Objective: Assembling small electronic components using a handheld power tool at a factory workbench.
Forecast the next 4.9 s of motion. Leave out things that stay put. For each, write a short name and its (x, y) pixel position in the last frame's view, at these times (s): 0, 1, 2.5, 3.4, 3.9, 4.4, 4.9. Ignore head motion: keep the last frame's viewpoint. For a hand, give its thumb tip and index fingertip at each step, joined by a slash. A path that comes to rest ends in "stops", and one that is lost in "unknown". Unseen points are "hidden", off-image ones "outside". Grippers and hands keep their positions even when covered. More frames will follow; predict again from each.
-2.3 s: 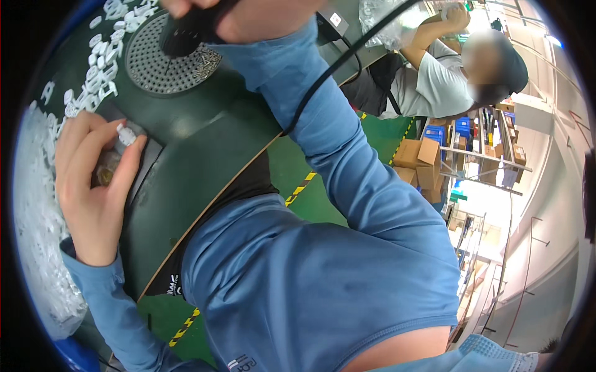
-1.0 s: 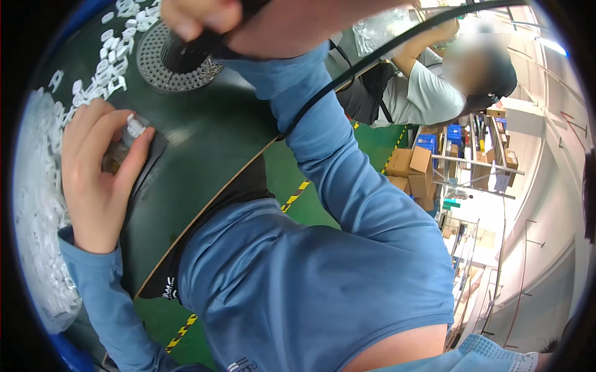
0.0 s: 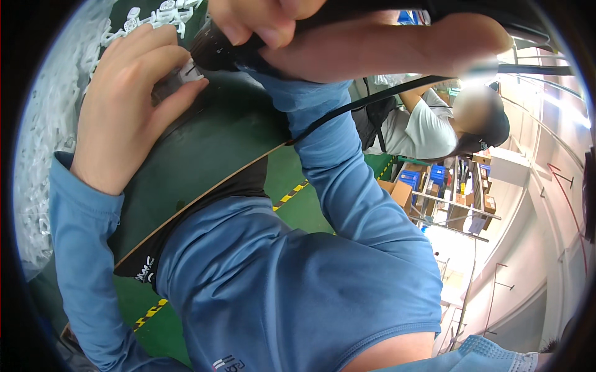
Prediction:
black electric screwdriver: (307, 20) (251, 30) (216, 60) outside outside outside outside
left hand: (174, 86)/(170, 61) (176, 86)/(177, 58) (180, 98)/(181, 79) (223, 66)/(214, 59) outside unknown

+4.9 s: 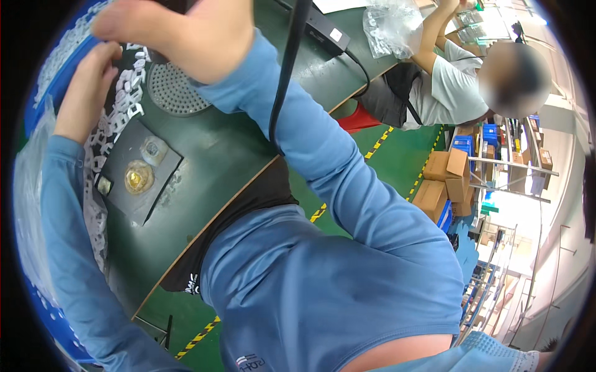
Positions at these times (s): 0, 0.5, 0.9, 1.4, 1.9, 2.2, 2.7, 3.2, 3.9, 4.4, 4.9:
black electric screwdriver: (168, 11) outside stops
small white plastic cap: hidden hidden (165, 140) (134, 171) (140, 157) (144, 148) (159, 142) (161, 138) (161, 138) (161, 138) hidden
left hand: (110, 65)/(116, 47) (168, 164)/(150, 97) (178, 147)/(176, 141) (146, 165)/(143, 178) (150, 161)/(143, 171) (143, 165)/(136, 165) (111, 147)/(112, 145) (106, 146)/(106, 149) (148, 92)/(143, 82) (153, 37)/(157, 27) (111, 111)/(110, 100)

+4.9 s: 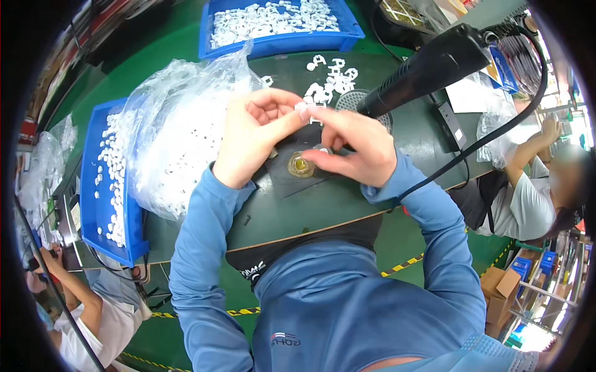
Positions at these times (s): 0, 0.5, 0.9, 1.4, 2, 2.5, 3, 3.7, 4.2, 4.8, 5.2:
black electric screwdriver: (426, 70) (426, 70) (426, 70) (426, 70) (368, 100) (363, 113) (363, 115) (382, 134) (359, 139) (380, 131) (368, 104)
white plastic housing with lugs: (304, 111) (307, 135) (323, 149) (321, 152) (319, 152) (317, 152) (316, 152) (319, 154) (313, 161) (320, 153) (321, 151)
left hand: (305, 112)/(303, 102) (281, 123)/(290, 119) (264, 101)/(274, 103) (291, 127)/(290, 120) (318, 160)/(318, 141) (317, 158)/(315, 143) (317, 159)/(314, 139) (317, 160)/(313, 144) (314, 164)/(310, 150) (318, 159)/(315, 144) (320, 159)/(314, 143)
right hand: (311, 156)/(305, 113) (306, 156)/(299, 128) (326, 162)/(318, 143) (349, 157)/(357, 127) (362, 47)/(357, 27) (351, 63)/(352, 80) (396, 66)/(359, 68) (340, 95)/(307, 71) (322, 108)/(305, 91) (424, 137)/(352, 95) (431, 62)/(381, 46)

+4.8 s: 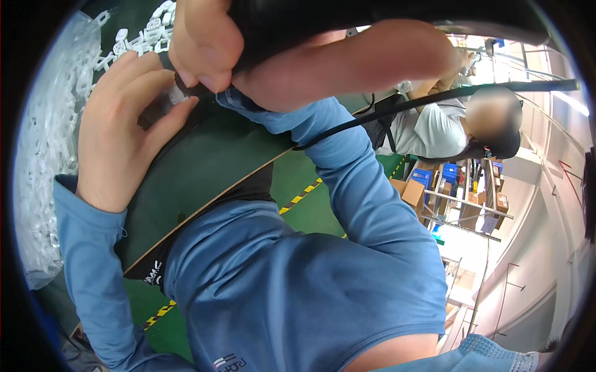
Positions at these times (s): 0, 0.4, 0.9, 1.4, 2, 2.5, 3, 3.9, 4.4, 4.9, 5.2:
black electric screwdriver: (293, 20) (252, 5) (224, 12) (232, 9) (293, 27) (281, 28) (344, 15) outside outside outside outside
white plastic housing with lugs: hidden hidden hidden hidden hidden hidden hidden hidden outside hidden (68, 55)
left hand: (176, 104)/(167, 82) (179, 103)/(166, 81) (176, 102)/(166, 79) (178, 102)/(166, 78) (179, 104)/(173, 80) (176, 110)/(169, 88) (182, 109)/(175, 91) outside unknown
right hand: (413, 34)/outside outside outside unknown

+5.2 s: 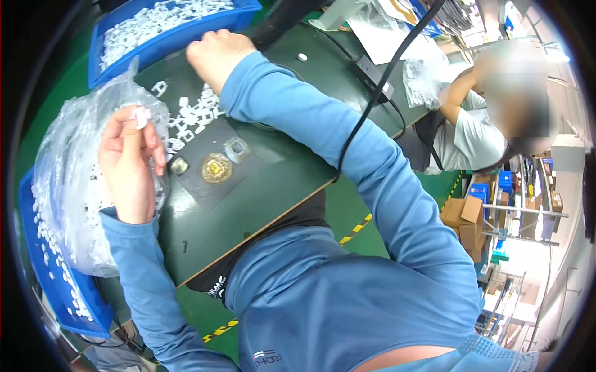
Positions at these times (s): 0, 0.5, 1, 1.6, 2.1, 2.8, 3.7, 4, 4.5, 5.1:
black electric screwdriver: (284, 17) (284, 17) (284, 17) (284, 17) (284, 17) (274, 38) (263, 64) (284, 54) (276, 60) (267, 68)
white plastic housing with lugs: (142, 116) (136, 115) (138, 99) (133, 92) (223, 115) (242, 117) (239, 126) stops
small white plastic cap: hidden (188, 117) (206, 123) (227, 130) (246, 117) hidden hidden hidden hidden hidden
left hand: (134, 115)/(144, 110) (133, 114)/(145, 110) (138, 105)/(145, 128) (137, 97)/(146, 119) (208, 106)/(216, 103) (192, 93)/(199, 84) (236, 129)/(231, 102) (224, 128)/(225, 95) (222, 134)/(223, 105) (232, 135)/(230, 103)
right hand: (202, 64)/(201, 57) (200, 120)/(191, 108) (241, 143)/(234, 135) (245, 136)/(238, 129) (223, 137)/(218, 94) (248, 133)/(236, 113) (290, 39)/outside outside unknown

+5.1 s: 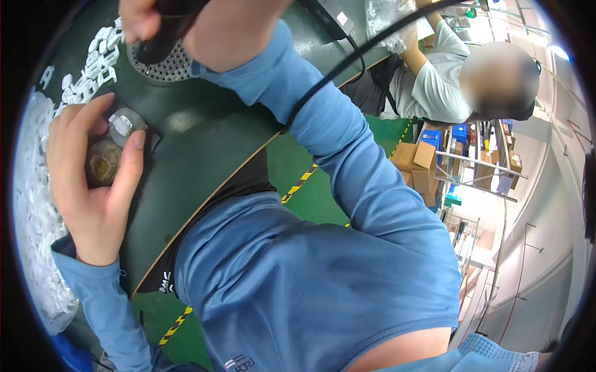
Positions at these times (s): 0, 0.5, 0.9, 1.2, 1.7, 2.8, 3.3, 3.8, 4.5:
black electric screwdriver: (172, 23) (195, 36) (191, 38) (197, 52) (156, 63) (163, 22) (149, 35) (253, 16) (128, 111)
white plastic housing with lugs: (121, 124) (124, 125) (126, 127) (126, 135) (127, 133) (122, 130) (123, 130) (131, 139) hidden
left hand: (122, 139)/(106, 101) (127, 134)/(108, 120) (127, 137)/(109, 125) (128, 145)/(110, 135) (129, 139)/(108, 131) (131, 138)/(113, 127) (131, 141)/(112, 130) (133, 146)/(113, 138) (134, 147)/(117, 135)

